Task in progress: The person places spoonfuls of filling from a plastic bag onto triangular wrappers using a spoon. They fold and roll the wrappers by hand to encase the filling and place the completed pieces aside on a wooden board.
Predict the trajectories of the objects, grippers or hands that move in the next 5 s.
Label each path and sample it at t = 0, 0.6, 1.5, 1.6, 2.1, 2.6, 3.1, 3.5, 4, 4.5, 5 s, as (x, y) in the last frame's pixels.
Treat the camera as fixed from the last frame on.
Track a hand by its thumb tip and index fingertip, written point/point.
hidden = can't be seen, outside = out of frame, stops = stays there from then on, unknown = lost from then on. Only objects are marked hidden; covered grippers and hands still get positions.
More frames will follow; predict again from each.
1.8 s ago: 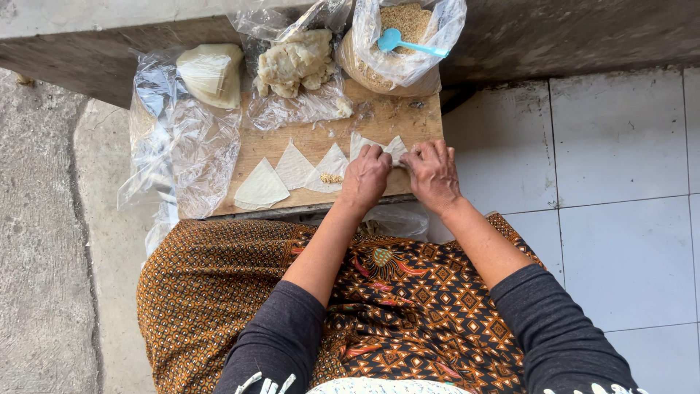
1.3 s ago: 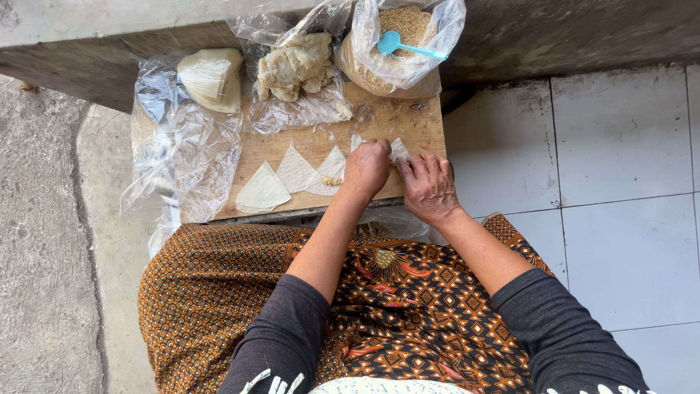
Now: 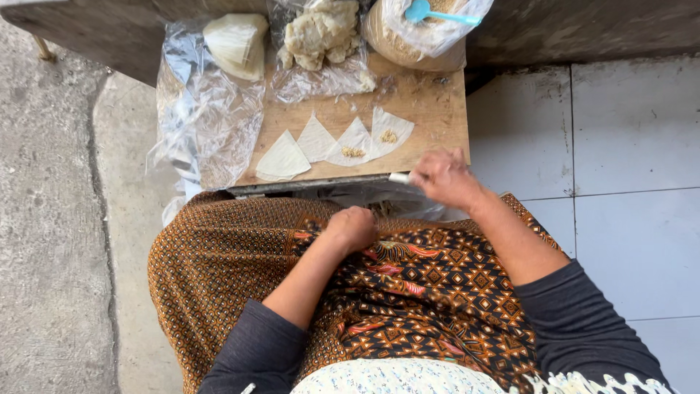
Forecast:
triangular pastry wrapper: (388, 132) (388, 132) (387, 135) (387, 134) (384, 134) (386, 135) (386, 135) (390, 133) (403, 153) (403, 157) (397, 154)
left hand: (372, 227)/(364, 229) (378, 152)/(368, 150) (382, 141)/(378, 132) (378, 139)/(374, 128) (376, 154)/(369, 154) (376, 150)/(364, 149) (376, 151)/(363, 150) (380, 149)/(368, 146) (388, 156)/(381, 152) (388, 155)/(388, 152) (388, 163)/(388, 147)
right hand: (413, 182)/(417, 178) (408, 139)/(411, 131) (408, 137)/(400, 129) (408, 135)/(401, 129) (401, 136)/(402, 127) (405, 129)/(407, 125) (405, 127)/(406, 122) (411, 124)/(412, 120) (422, 159)/(423, 153) (419, 162)/(421, 156) (410, 163)/(402, 156)

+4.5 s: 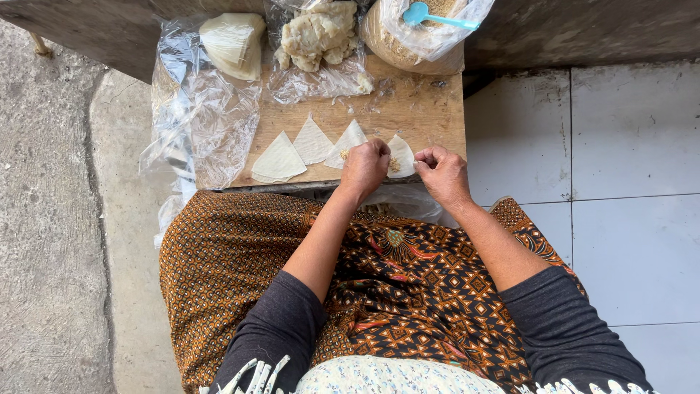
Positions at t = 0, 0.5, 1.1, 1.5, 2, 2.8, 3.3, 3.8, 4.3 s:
left hand: (386, 156)/(386, 154) (385, 165)/(385, 148) (386, 165)/(392, 164) (386, 164)/(389, 159) (388, 168)/(400, 164) (387, 166)/(395, 166) (393, 162)/(390, 157) stops
right hand: (416, 164)/(418, 158) (407, 165)/(399, 158) (404, 170)/(401, 163) (403, 171)/(402, 166) (424, 168)/(414, 159) (406, 172)/(405, 167) (407, 162)/(411, 155) (404, 161)/(405, 157) (414, 168)/(411, 164)

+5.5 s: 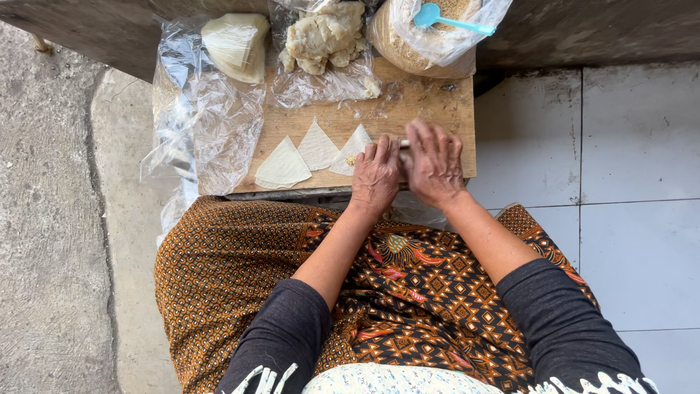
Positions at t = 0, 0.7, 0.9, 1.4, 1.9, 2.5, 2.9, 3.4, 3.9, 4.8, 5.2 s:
triangular pastry wrapper: (404, 143) (391, 210) hidden hidden hidden hidden hidden hidden hidden hidden hidden
left hand: (390, 165)/(393, 138) (336, 173)/(330, 169) (341, 169)/(330, 167) (349, 162)/(344, 160) (353, 162)/(347, 148) (349, 167)/(353, 150) (356, 167)/(360, 161) (355, 157)/(356, 154) (356, 156)/(352, 154) (355, 163)/(355, 148) (358, 166)/(353, 139)
right hand: (405, 153)/(410, 126) (391, 206)/(397, 203) (385, 167)/(395, 162) (374, 163)/(378, 161) (381, 163)/(374, 155) (375, 174)/(362, 165) (374, 161)/(373, 156) (374, 157)/(368, 154) (368, 158)/(372, 153) (371, 167)/(365, 148) (366, 170)/(364, 144)

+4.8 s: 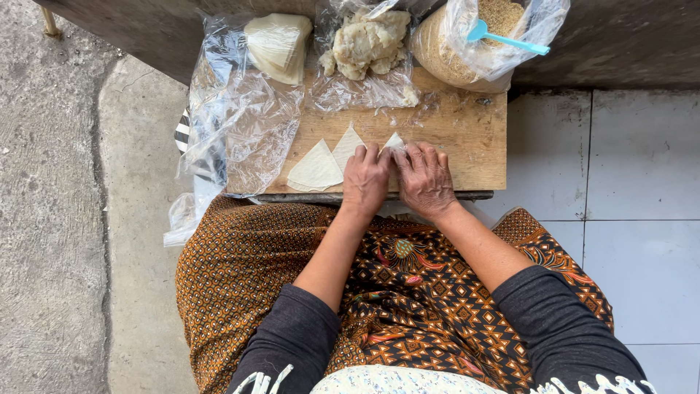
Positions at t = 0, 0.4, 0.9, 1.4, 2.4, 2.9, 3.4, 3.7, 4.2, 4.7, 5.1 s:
triangular pastry wrapper: (394, 146) (395, 143) (390, 130) (395, 185) hidden hidden hidden hidden hidden hidden hidden
triangular pastry wrapper: (315, 167) (315, 167) (315, 167) (315, 167) (303, 162) (365, 156) (414, 150) (427, 150) (417, 148) (421, 157) (421, 157)
triangular pastry wrapper: hidden hidden hidden hidden hidden (357, 176) (386, 170) (388, 169) (381, 172) stops
light blue plastic spoon: (500, 39) (500, 39) (500, 39) (500, 39) (500, 39) (500, 39) (500, 39) (500, 39) (500, 39) (500, 39) (486, 33)
left hand: (383, 163)/(384, 149) (388, 166)/(386, 140) (383, 146)/(379, 123) (313, 167)/(310, 161) (305, 159)/(299, 156) (358, 156)/(351, 143) (374, 166)/(371, 152) (375, 168)/(377, 157) (338, 159)/(330, 157) (319, 161)/(320, 152) (327, 159)/(317, 145)
right hand: (403, 168)/(400, 149) (397, 171)/(399, 145) (396, 151)/(402, 126) (403, 194)/(413, 192) (340, 164)/(344, 161) (394, 150)/(394, 141) (430, 144)/(431, 139) (449, 147)/(450, 138) (426, 148)/(428, 135) (434, 95)/(434, 102) (503, 39)/(505, 36)

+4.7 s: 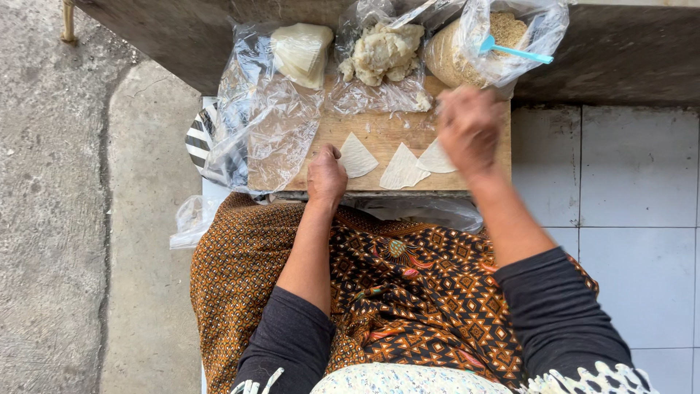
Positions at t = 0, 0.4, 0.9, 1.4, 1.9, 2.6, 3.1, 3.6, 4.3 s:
light blue plastic spoon: (509, 51) (498, 46) (493, 43) (538, 56) (468, 161) (471, 158) (423, 174) (527, 70) (535, 41)
left hand: (335, 162)/(336, 154) (346, 158)/(336, 146) (358, 160)/(348, 147) (365, 155)/(356, 139) (368, 161)/(357, 144) (367, 163)/(355, 147) (366, 164)/(353, 148) (360, 162)/(348, 143) (354, 161)/(341, 142)
right hand: (450, 101)/(449, 107) (509, 54)/(511, 51) (502, 50)/(496, 47) (551, 67)/(544, 62) (478, 167)/(477, 160) (482, 165)/(479, 157) (441, 180)/(436, 173) (552, 95)/(546, 83) (549, 50)/(545, 39)

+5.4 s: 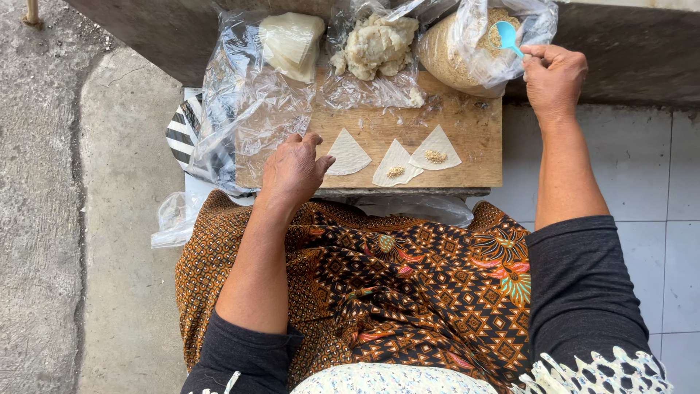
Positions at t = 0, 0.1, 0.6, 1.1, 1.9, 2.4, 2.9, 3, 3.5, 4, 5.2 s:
light blue plastic spoon: (515, 48) (521, 49) (369, 152) (368, 153) (521, 49) stops
left hand: (333, 160)/(318, 140) (334, 160)/(320, 140) (324, 160)/(311, 144) (324, 161)/(310, 144) (332, 163)/(320, 145) (357, 180)/(342, 166) (354, 187)/(340, 173) (351, 183)/(337, 171) (340, 177)/(327, 168) (329, 173)/(321, 165) (321, 168)/(321, 159)
right hand: (527, 58)/(523, 46) (532, 58)/(528, 46) (380, 159)/(373, 151) (391, 161)/(374, 155) (437, 124)/(410, 109) (425, 167)/(406, 153) (422, 163)/(407, 148) (423, 163)/(407, 150) (416, 150)/(390, 145) (366, 150)/(345, 127) (429, 133)/(408, 131)

